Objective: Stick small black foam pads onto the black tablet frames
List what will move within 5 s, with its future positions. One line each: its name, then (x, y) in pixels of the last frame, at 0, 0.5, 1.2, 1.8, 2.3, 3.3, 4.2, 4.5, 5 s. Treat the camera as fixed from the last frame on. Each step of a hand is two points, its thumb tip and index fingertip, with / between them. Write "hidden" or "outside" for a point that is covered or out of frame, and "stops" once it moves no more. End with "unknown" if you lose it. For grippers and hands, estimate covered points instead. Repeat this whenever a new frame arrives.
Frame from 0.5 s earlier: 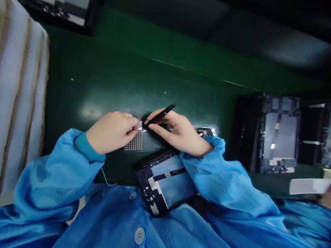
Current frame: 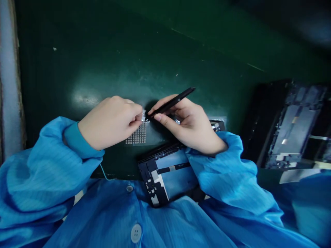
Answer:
black tweezers: (171, 103) (211, 159) (186, 124) (179, 109) (208, 169) (179, 111) (255, 155) (172, 117) (193, 113)
left hand: (137, 118)/(132, 124) (138, 119)/(133, 124) (137, 121)/(134, 123) (138, 119)/(134, 123) (140, 119)/(133, 123) (139, 119)/(135, 123) (146, 121)/(134, 123) (139, 120)/(135, 123) (141, 121)/(135, 123)
right hand: (151, 118)/(151, 112) (187, 153)/(193, 147) (160, 135)/(160, 130) (159, 126)/(160, 120) (179, 160)/(185, 159) (163, 124)/(162, 120) (205, 144)/(212, 137) (151, 126)/(152, 120) (175, 126)/(170, 120)

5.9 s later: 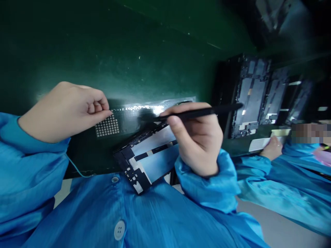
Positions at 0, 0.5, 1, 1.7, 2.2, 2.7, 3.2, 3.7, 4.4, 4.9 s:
black tablet frame: (155, 150) (155, 150) (167, 145) (172, 145) (171, 153) hidden hidden hidden hidden hidden
black tablet frame: hidden hidden hidden hidden outside outside outside outside (164, 157) (145, 158)
black tweezers: (199, 113) (134, 103) (225, 153) (223, 166) hidden hidden hidden hidden (281, 156) (133, 106)
left hand: (116, 111)/(105, 115) (112, 112)/(105, 114) (149, 150)/(127, 129) (156, 164)/(141, 130) (149, 160)/(152, 131) unknown
right hand: (166, 117)/(168, 112) (116, 116)/(116, 113) (212, 150)/(212, 149) (198, 159)/(206, 158) (159, 191)/(163, 181) outside unknown

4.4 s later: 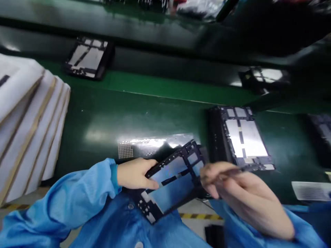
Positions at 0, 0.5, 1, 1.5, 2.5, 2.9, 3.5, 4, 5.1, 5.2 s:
black tablet frame: (170, 181) (157, 177) stops
black tweezers: (233, 172) (145, 140) (144, 139) (159, 175) (144, 141) (164, 170) (147, 144) (163, 142) (147, 145) (146, 146)
left hand: (161, 191)/(158, 177) (127, 146)/(126, 149) (127, 146)/(127, 148) (129, 148)/(126, 147) (128, 148)/(128, 147) stops
right hand: (224, 176)/(210, 178) (135, 148)/(135, 145) (135, 147)/(137, 144) (146, 175)/(145, 171) (135, 150)/(137, 148) (152, 170)/(151, 168) (136, 151)/(135, 148) (153, 146)/(153, 144) (136, 153)/(135, 151) (136, 154)/(134, 151)

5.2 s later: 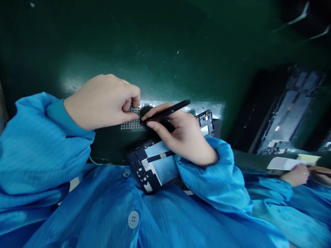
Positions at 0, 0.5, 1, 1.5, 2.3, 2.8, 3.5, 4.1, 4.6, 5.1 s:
black tablet frame: (170, 154) (170, 154) (170, 154) (170, 154) (184, 150) (198, 153) (284, 179) hidden hidden hidden
black tablet frame: hidden hidden hidden hidden hidden hidden hidden outside hidden (205, 183)
black tweezers: (166, 112) (246, 129) (230, 134) (170, 119) (250, 179) (244, 174) (258, 211) hidden hidden outside
left hand: (132, 111)/(132, 110) (138, 113)/(128, 110) (137, 114)/(128, 109) (133, 114)/(131, 111) (157, 160)/(164, 125) (176, 170)/(175, 122) (192, 168)/(215, 111) unknown
right hand: (147, 122)/(144, 118) (213, 125)/(216, 124) (196, 129)/(202, 122) (148, 126)/(146, 123) (227, 170)/(230, 169) (213, 163)/(223, 163) (228, 168)/(250, 152) unknown

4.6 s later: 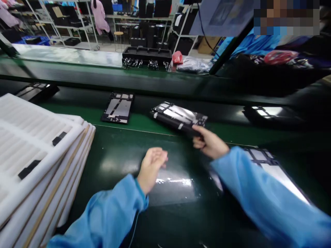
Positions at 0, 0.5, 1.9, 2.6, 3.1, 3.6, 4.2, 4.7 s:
black tablet frame: (178, 118) outside (187, 237) stops
black tweezers: hidden outside (197, 238) (164, 182) (161, 178) (205, 232) (169, 183) (160, 179)
left hand: (165, 151)/(165, 151) outside/(187, 238) (143, 184)/(141, 189) (145, 187)/(143, 188) stops
right hand: (186, 122)/(191, 132) outside (183, 238)/(181, 227) (157, 192)/(154, 188) (150, 184)/(150, 181) (190, 227)/(190, 222) (159, 192)/(156, 188) (150, 188)/(151, 184)

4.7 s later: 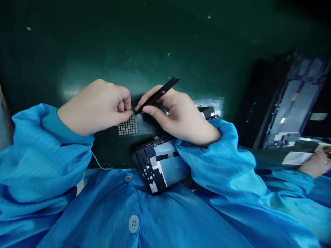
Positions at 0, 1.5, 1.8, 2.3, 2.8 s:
black tweezers: (157, 95) (157, 99) (239, 108) (244, 135) (159, 103)
left hand: (129, 112)/(126, 114) (125, 114)/(126, 114) (127, 113)/(123, 114) (132, 112)/(120, 112) (129, 113)/(124, 114)
right hand: (137, 110)/(139, 106) (139, 111)/(135, 109) (206, 105)/(201, 108) (219, 129)/(218, 125) (146, 114)/(140, 111)

